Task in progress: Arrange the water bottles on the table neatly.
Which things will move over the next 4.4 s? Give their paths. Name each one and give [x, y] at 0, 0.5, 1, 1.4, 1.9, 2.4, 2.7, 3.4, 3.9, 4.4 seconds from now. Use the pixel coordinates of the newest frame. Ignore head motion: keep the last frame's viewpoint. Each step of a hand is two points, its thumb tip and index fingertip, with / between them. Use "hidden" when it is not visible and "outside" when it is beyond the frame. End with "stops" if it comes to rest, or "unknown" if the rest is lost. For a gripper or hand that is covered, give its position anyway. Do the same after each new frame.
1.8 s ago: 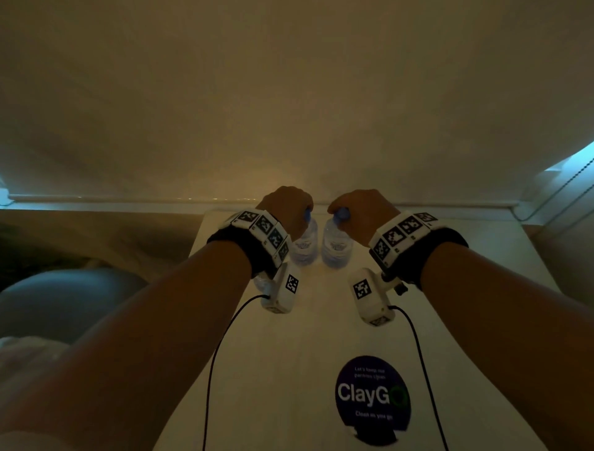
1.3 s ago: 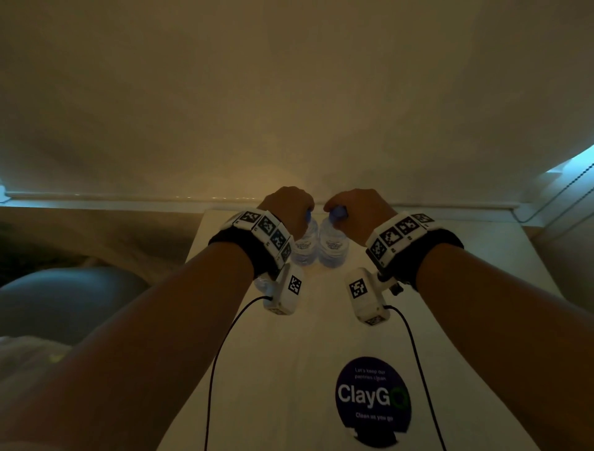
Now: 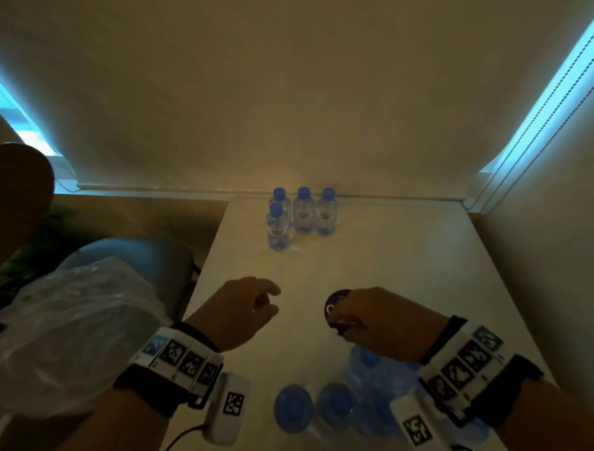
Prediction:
small blue-capped water bottle: [293, 407] [293, 407] [297, 415] [284, 383] [297, 284] [302, 240] [304, 231] [305, 229] stops
small blue-capped water bottle: [336, 405] [336, 405] [330, 413] [328, 387] [335, 283] [334, 244] [331, 235] [326, 229] [326, 229] [331, 225]
left hand: [278, 306]/[282, 289] [293, 418]/[307, 384] [293, 408]/[302, 388] [286, 371]/[292, 345] [297, 263]/[302, 254] [302, 220]/[304, 218] [304, 210]/[306, 212] [303, 206]/[305, 206] [305, 211]/[305, 209] [309, 226]/[307, 206]
right hand: [342, 335]/[327, 318] [334, 417]/[314, 399] [341, 409]/[329, 398] [332, 387]/[316, 361] [338, 266]/[329, 252] [334, 228]/[329, 219] [332, 218]/[327, 215] [328, 208]/[323, 202] [329, 213]/[324, 203] [343, 231]/[341, 211]

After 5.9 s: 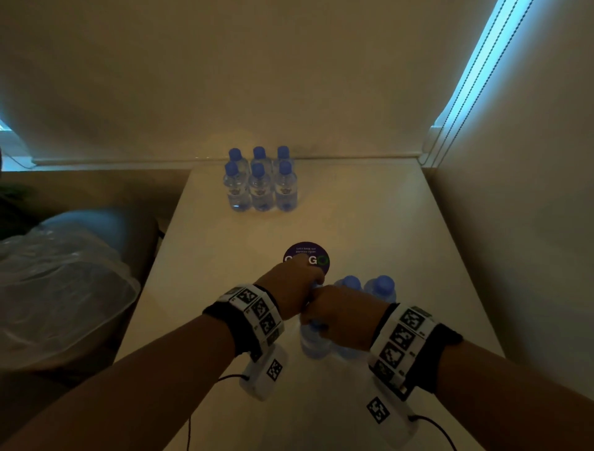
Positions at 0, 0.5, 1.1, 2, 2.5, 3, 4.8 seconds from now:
small blue-capped water bottle: [314, 294] [299, 225] [312, 185] [308, 189] [308, 190] [309, 190] [302, 171]
small blue-capped water bottle: [316, 337] [330, 233] [345, 187] [330, 176] [328, 177] [328, 178] [327, 172]
small blue-capped water bottle: [351, 352] [351, 352] hidden hidden hidden hidden [352, 338]
left hand: [313, 291]/[323, 282] [299, 195]/[305, 188] [312, 146]/[315, 146] [307, 154]/[308, 155] [305, 155]/[305, 158] [305, 154]/[309, 152] [351, 300]/[362, 275]
right hand: [304, 330]/[297, 321] [337, 206]/[321, 201] [348, 158]/[341, 155] [332, 148]/[326, 144] [332, 149]/[323, 148] [331, 150]/[321, 147] [365, 333]/[349, 324]

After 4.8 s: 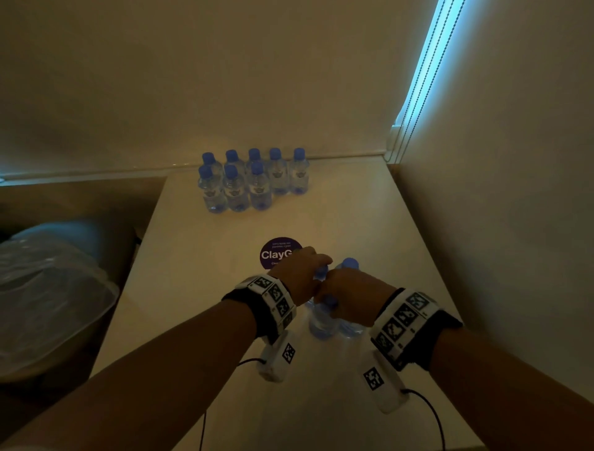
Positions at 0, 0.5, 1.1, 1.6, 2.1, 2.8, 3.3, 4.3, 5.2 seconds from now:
small blue-capped water bottle: [318, 277] [306, 265] [282, 213] [286, 177] [282, 175] [282, 182] [283, 184] [286, 180] [286, 180]
small blue-capped water bottle: [323, 318] [325, 293] [319, 214] [317, 180] [307, 176] [300, 176] [300, 177] [309, 178] [309, 178]
small blue-capped water bottle: [352, 327] [352, 327] [352, 327] [352, 327] [352, 327] [352, 327] [352, 327] [352, 327] [361, 310]
left hand: [320, 283]/[329, 260] [307, 256]/[309, 242] [281, 198]/[282, 186] [286, 163]/[286, 154] [282, 160]/[285, 158] [280, 166]/[281, 167] [279, 165]/[281, 166] [325, 233]/[341, 220] [349, 253]/[350, 245]
right hand: [332, 309]/[318, 303] [330, 282]/[318, 266] [324, 204]/[314, 192] [320, 169]/[312, 162] [310, 163]/[304, 159] [304, 164]/[299, 164] [304, 166]/[297, 161] [349, 251]/[341, 246] [371, 288]/[358, 282]

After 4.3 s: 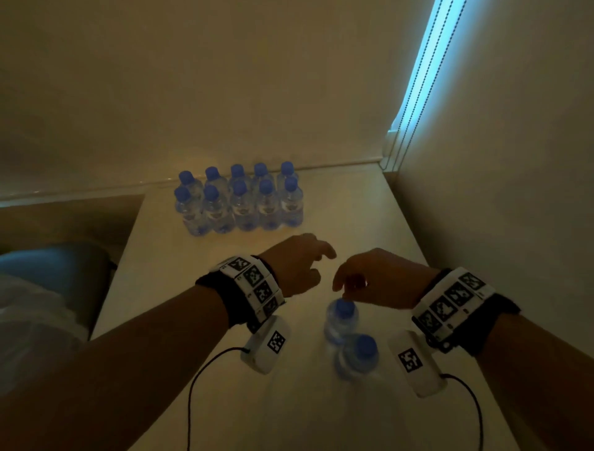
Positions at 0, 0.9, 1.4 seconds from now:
small blue-capped water bottle: [341, 320] [342, 309] [324, 185]
small blue-capped water bottle: [358, 355] [361, 349] [355, 246]
left hand: [315, 271]/[333, 253] [343, 291]/[345, 279] [324, 169]/[327, 161]
right hand: [343, 295]/[334, 288] [371, 337]/[356, 328] [363, 229]/[348, 227]

